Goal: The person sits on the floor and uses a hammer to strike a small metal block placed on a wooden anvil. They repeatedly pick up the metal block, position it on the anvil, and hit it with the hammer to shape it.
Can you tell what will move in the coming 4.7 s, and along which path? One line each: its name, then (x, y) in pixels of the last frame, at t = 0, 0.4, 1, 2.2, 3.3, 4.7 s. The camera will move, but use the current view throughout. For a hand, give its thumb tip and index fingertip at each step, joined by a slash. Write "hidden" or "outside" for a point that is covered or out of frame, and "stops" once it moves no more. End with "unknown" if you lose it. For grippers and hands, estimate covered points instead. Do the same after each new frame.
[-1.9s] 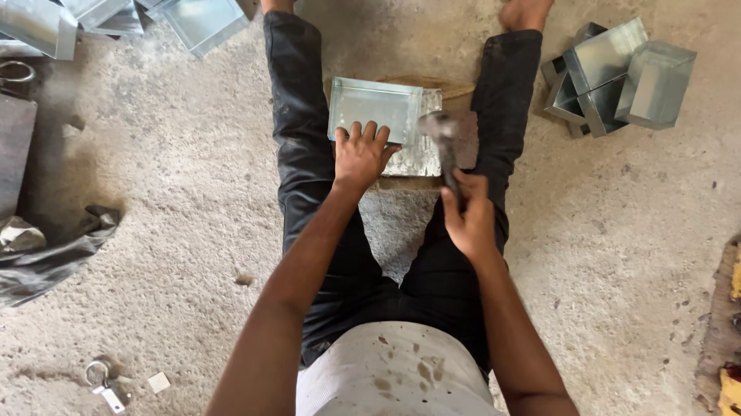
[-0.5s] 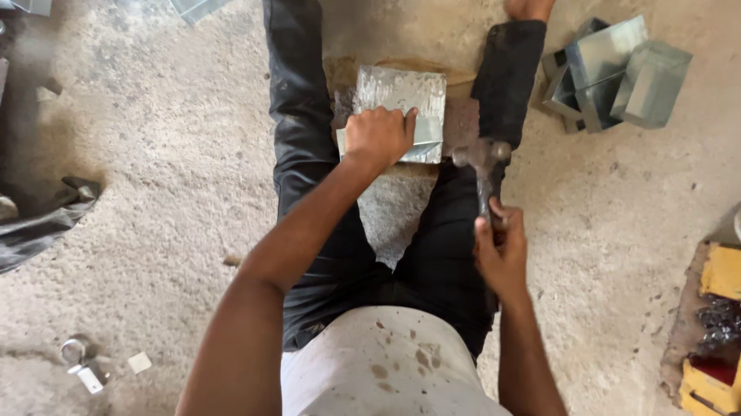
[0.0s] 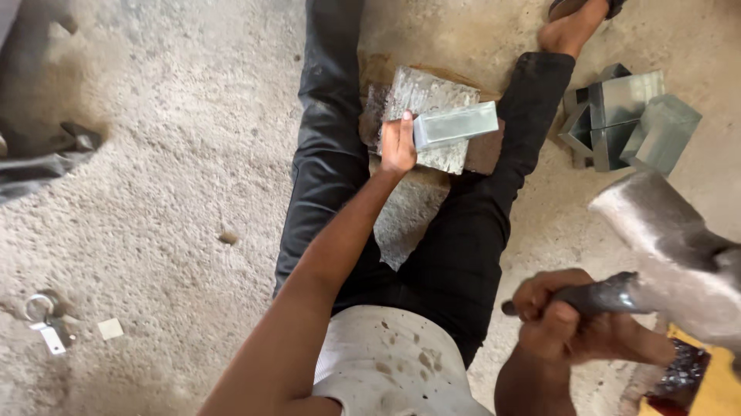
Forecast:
ball-peen hammer: (625, 289) (474, 181) (471, 202) (469, 202) (465, 145) (452, 191)
open sheet-metal box: (453, 126) (451, 120) (403, 106) (467, 77) (468, 83) (443, 80)
left hand: (408, 117)/(409, 139) (408, 112)/(412, 133) (425, 134)/(415, 135) (462, 97)/(486, 63) (481, 77)/(489, 64) (464, 40)/(457, 33)
right hand: (547, 293)/(553, 281) (464, 224)/(482, 207) (457, 213)/(467, 204) (446, 209)/(458, 200) (445, 154)/(453, 141) (433, 196)/(445, 182)

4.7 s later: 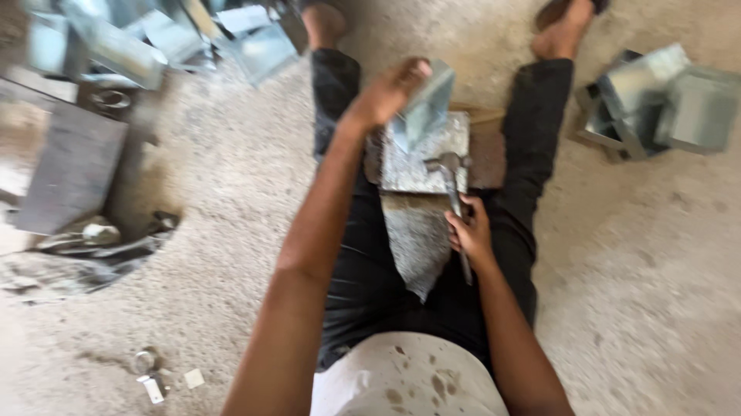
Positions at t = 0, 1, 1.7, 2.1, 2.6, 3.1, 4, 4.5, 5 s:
ball-peen hammer: (456, 206) (458, 204) (443, 213) (443, 213) (443, 213) (443, 213) (443, 213) (443, 213) (429, 213)
open sheet-metal box: (699, 110) (699, 110) (699, 110) (698, 111) hidden hidden (617, 79) (387, 180) (385, 194)
left hand: (426, 69)/(429, 65) (206, 20)/(208, 3) (371, 194)/(375, 186) (353, 211)/(364, 213) (307, 151)/(320, 141) (260, 75)/(232, 59) (292, 204)/(297, 205) (259, 322)/(264, 310) (160, 327)/(148, 316)
right hand: (448, 215)/(460, 200) (444, 215)/(455, 203) (565, 166)/(605, 156) (643, 128)/(719, 121) (531, 77)/(575, 54) (520, 60)/(547, 45) (598, 132)/(601, 132) (420, 154)/(418, 145) (419, 207)/(438, 179)

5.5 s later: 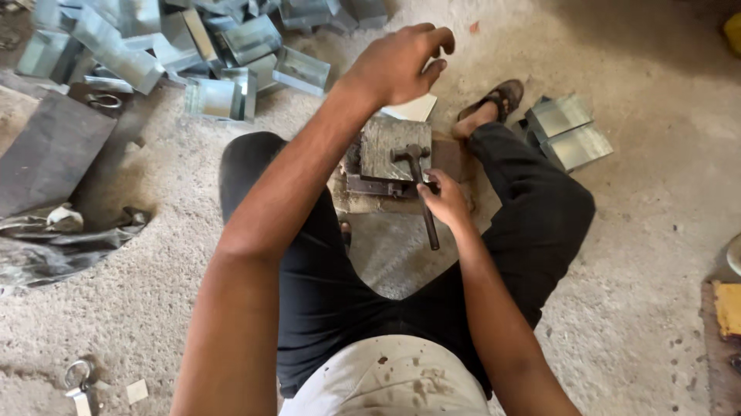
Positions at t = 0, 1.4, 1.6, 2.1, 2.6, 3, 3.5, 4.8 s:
ball-peen hammer: (420, 188) (415, 122) (415, 122) (454, 157) (455, 98) (433, 63) (467, 63) outside
open sheet-metal box: (410, 107) (413, 33) (430, 126) (394, 143) (390, 140) (389, 142) (396, 112) (435, 99)
left hand: (436, 62)/(441, 51) (376, 75)/(398, 26) (414, 119)/(439, 103) (373, 140)/(386, 130) (392, 137)/(407, 113) (388, 134)/(411, 114) (421, 128)/(423, 115) (421, 133)/(414, 114)
right hand: (418, 183)/(426, 168) (449, 80)/(437, 81) (462, 120)/(447, 134) (435, 197)/(441, 185) (444, 165)/(459, 146) (441, 143)/(449, 119) (470, 156)/(487, 142) (501, 123)/(526, 95)

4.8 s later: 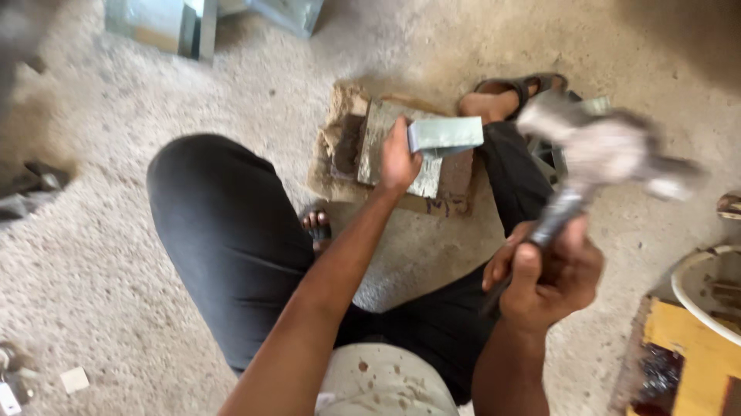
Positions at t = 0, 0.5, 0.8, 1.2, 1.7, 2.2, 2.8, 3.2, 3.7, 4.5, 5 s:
ball-peen hammer: (570, 202) (390, 175) (395, 168) (408, 182) (442, 190) outside (561, 197) (510, 200) (512, 199) (499, 189) (480, 180)
open sheet-metal box: (445, 136) (454, 141) (452, 141) (452, 140) (447, 138) (411, 146) (399, 155) (390, 162) (396, 162) (385, 118) (384, 115)
left hand: (413, 148)/(410, 127) (425, 156)/(416, 130) (424, 152)/(417, 127) (425, 154)/(416, 124) (416, 149)/(414, 124) (378, 149)/(381, 112) (367, 151)/(369, 121) (368, 148)/(363, 118) (375, 141)/(367, 126) (410, 147)/(403, 84) (409, 146)/(400, 86)
right hand: (533, 248)/(569, 228) (468, 207)/(489, 178) (455, 202)/(467, 175) (449, 205)/(461, 182) (451, 216)/(464, 194) (566, 239)/(599, 237) (484, 215)/(495, 195) (452, 217)/(464, 201) (451, 214)/(463, 198) stops

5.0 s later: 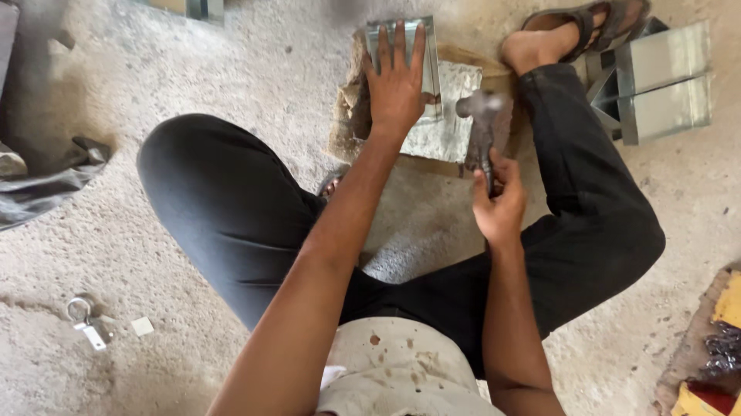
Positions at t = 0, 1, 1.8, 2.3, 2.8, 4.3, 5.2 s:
ball-peen hammer: (486, 156) (486, 157) (437, 136) (483, 182) (474, 123) (455, 123) (556, 153)
open sheet-metal box: (403, 69) (438, 65) (449, 68) (401, 112) (399, 112) (466, 78) (409, 94)
left hand: (434, 103)/(418, 33) (397, 88)/(395, 58) (407, 97)/(407, 64) (410, 79)/(438, 76) (409, 80)/(438, 73) (429, 91)/(419, 55) (418, 93)/(431, 60)
right hand: (478, 175)/(489, 159) (469, 181)/(481, 174) (434, 146)/(442, 133) (476, 187)/(487, 178) (469, 144)/(482, 126) (454, 160)/(465, 138) (530, 191)/(560, 189)

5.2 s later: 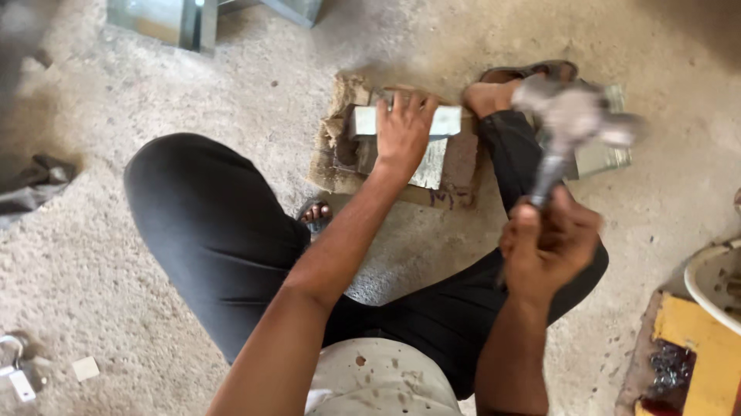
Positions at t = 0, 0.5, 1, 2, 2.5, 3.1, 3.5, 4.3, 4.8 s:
ball-peen hammer: (551, 173) (509, 155) (502, 168) (511, 143) (452, 201) (452, 191) (444, 184) (433, 181) (465, 203)
open sheet-metal box: (408, 121) (407, 131) (407, 122) (432, 134) (400, 110) (437, 118) (439, 118) (438, 118) (408, 105)
left hand: (415, 121)/(429, 94) (414, 133)/(425, 105) (416, 115)/(422, 97) (407, 116)/(408, 84) (386, 101)/(376, 59) (396, 124)/(399, 94) (400, 131)/(401, 103) (399, 130)/(399, 100) (407, 106)/(400, 89)
right hand: (529, 204)/(554, 203) (501, 168)/(515, 154) (488, 185)/(510, 165) (495, 178)/(513, 164) (445, 211)/(457, 197) (448, 207)/(450, 192) (438, 195)/(445, 182) (431, 187)/(434, 177) (456, 205)/(459, 199)

